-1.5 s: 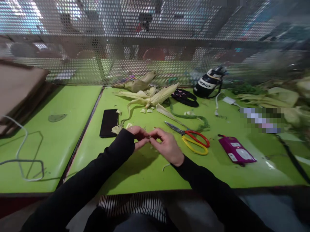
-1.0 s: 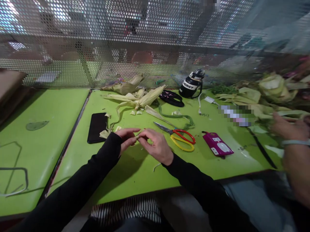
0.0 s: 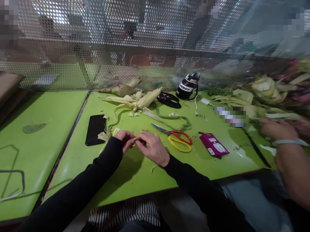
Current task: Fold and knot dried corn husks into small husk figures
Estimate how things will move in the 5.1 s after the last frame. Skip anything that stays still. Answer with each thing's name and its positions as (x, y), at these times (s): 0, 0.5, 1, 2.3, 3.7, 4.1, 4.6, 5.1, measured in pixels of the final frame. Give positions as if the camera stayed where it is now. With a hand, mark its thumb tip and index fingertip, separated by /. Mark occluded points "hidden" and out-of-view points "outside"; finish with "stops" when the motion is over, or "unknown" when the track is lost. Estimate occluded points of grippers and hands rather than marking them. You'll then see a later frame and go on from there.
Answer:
left hand: (134, 139)/(134, 136) (133, 139)/(135, 138) (135, 137)/(137, 138) (135, 144)/(131, 134) (136, 137)/(133, 138) (134, 137)/(134, 140) (138, 138)/(134, 142) (136, 139)/(133, 144)
right hand: (136, 140)/(137, 145) (136, 141)/(136, 145) (136, 140)/(137, 145) (133, 141)/(133, 142) (134, 137)/(134, 136) (134, 137)/(134, 137) (135, 137)/(134, 138) (133, 138)/(134, 140)

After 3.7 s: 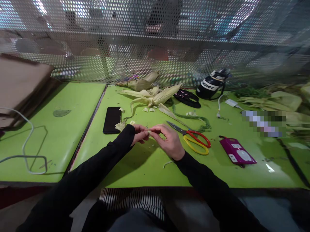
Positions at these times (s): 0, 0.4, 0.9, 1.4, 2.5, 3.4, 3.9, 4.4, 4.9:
red and yellow scissors: (190, 137) (190, 137) (190, 137) (190, 137) (187, 135) (161, 148) (159, 147) (158, 146) (178, 138)
small twisted husk strip: (149, 131) (149, 131) (149, 132) (149, 133) (145, 131) (140, 121) (141, 120) (142, 119) (146, 126)
left hand: (152, 133)/(148, 133) (150, 132)/(149, 135) (155, 133)/(149, 137) (152, 134)/(147, 139) (148, 133)/(143, 132) (143, 119)/(139, 121) (142, 118)/(138, 121) (145, 119)/(140, 124) (152, 125)/(145, 128)
right hand: (150, 133)/(150, 131) (150, 132)/(150, 132) (151, 132)/(150, 133) (149, 133)/(150, 135) (187, 137)/(184, 136) (157, 153)/(164, 145) (154, 149)/(160, 145) (154, 148)/(159, 147) (175, 142)/(180, 143)

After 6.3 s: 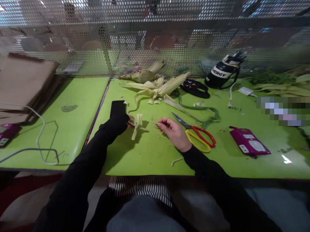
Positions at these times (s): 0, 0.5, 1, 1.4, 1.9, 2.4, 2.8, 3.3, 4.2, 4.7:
knotted corn husk figure: (137, 121) (154, 124) (157, 125) (157, 127) (158, 128) (154, 125) (139, 119) (136, 113) stops
long tapered corn husk leaf: (173, 103) (173, 103) (173, 103) (173, 103) (173, 103) (173, 103) (173, 103) (163, 103) (161, 132) (161, 131)
green twine bundle: (207, 109) (207, 109) (207, 109) (207, 109) (207, 109) (207, 109) (207, 109) (197, 111) stops
right hand: (157, 124)/(156, 125) (160, 126)/(158, 126) (161, 124)/(160, 125) (161, 126)/(160, 125) (160, 130)/(160, 129) (164, 123)/(163, 124) (175, 116)/(172, 117) (173, 120)/(172, 121) (163, 118)/(166, 130) (162, 119)/(170, 131)

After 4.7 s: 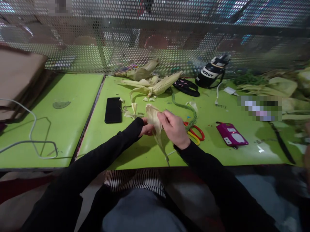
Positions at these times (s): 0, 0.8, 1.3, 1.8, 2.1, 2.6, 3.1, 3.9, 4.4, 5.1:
red and yellow scissors: (191, 130) (191, 130) (191, 130) (191, 130) (191, 130) (191, 130) (191, 130) (191, 130) (191, 130) (181, 132)
long tapered corn husk leaf: (156, 125) (158, 120) (159, 134) (156, 133) (155, 133) (160, 136) (158, 132) (154, 126) (148, 119) (152, 115)
green twine bundle: (190, 110) (190, 110) (190, 110) (190, 110) (190, 110) (190, 110) (190, 110) (190, 110) (193, 116) (180, 116)
left hand: (158, 128)/(155, 127) (156, 126)/(156, 129) (156, 122)/(150, 120) (154, 115)/(147, 119) (154, 117)/(147, 119) (149, 118)/(147, 120) (151, 117)/(148, 117) (158, 129)/(153, 126) (148, 120)/(147, 122) (148, 117)/(147, 118)
right hand: (158, 114)/(165, 125) (158, 109)/(162, 116) (154, 114)/(157, 122) (152, 115)/(153, 119) (149, 117)/(151, 117) (149, 119)/(151, 119) (149, 115)/(151, 115) (154, 108)/(158, 109) (190, 136)/(191, 131) (175, 141)/(174, 130)

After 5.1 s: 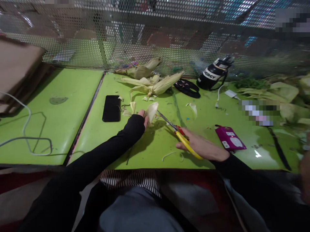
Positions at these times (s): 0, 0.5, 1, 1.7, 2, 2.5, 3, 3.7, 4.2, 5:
red and yellow scissors: (179, 133) (176, 133) (182, 132) (201, 134) (201, 134) (184, 128) (186, 126) (175, 131) (181, 137) (180, 137)
long tapered corn husk leaf: (151, 115) (155, 116) (156, 118) (156, 125) (154, 127) (148, 123) (148, 126) (150, 130) (152, 134) (151, 136)
left hand: (147, 117)/(146, 118) (151, 119)/(150, 119) (155, 121)/(152, 121) (158, 121)/(156, 123) (152, 123)/(149, 123) (150, 116)/(146, 120) (149, 118)/(150, 117) (157, 121)/(156, 123) (159, 127)/(158, 127) (159, 125)/(158, 128)
right hand: (173, 142)/(172, 131) (167, 137)/(171, 137) (174, 133)/(181, 140) (156, 113)/(158, 113) (155, 114)/(159, 117) (178, 129)/(185, 128) (187, 131)/(190, 129) (168, 139)/(173, 128) (173, 141)/(182, 139) (174, 143)/(180, 135)

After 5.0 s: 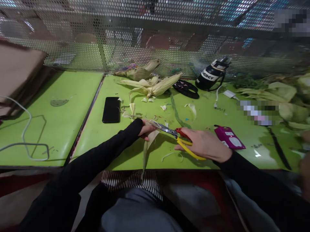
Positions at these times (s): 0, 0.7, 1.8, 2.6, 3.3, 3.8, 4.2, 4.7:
red and yellow scissors: (179, 137) (178, 139) (186, 124) stops
left hand: (159, 126)/(158, 129) (164, 134)/(160, 139) (155, 121)/(154, 126) (155, 126)/(152, 133) (153, 125)/(151, 130) stops
right hand: (174, 144)/(180, 136) (171, 144)/(180, 143) (158, 126)/(151, 123) (155, 128)/(154, 129) (156, 130)/(150, 125) (156, 126)/(155, 126) (155, 132)/(150, 129) (155, 127)/(156, 128)

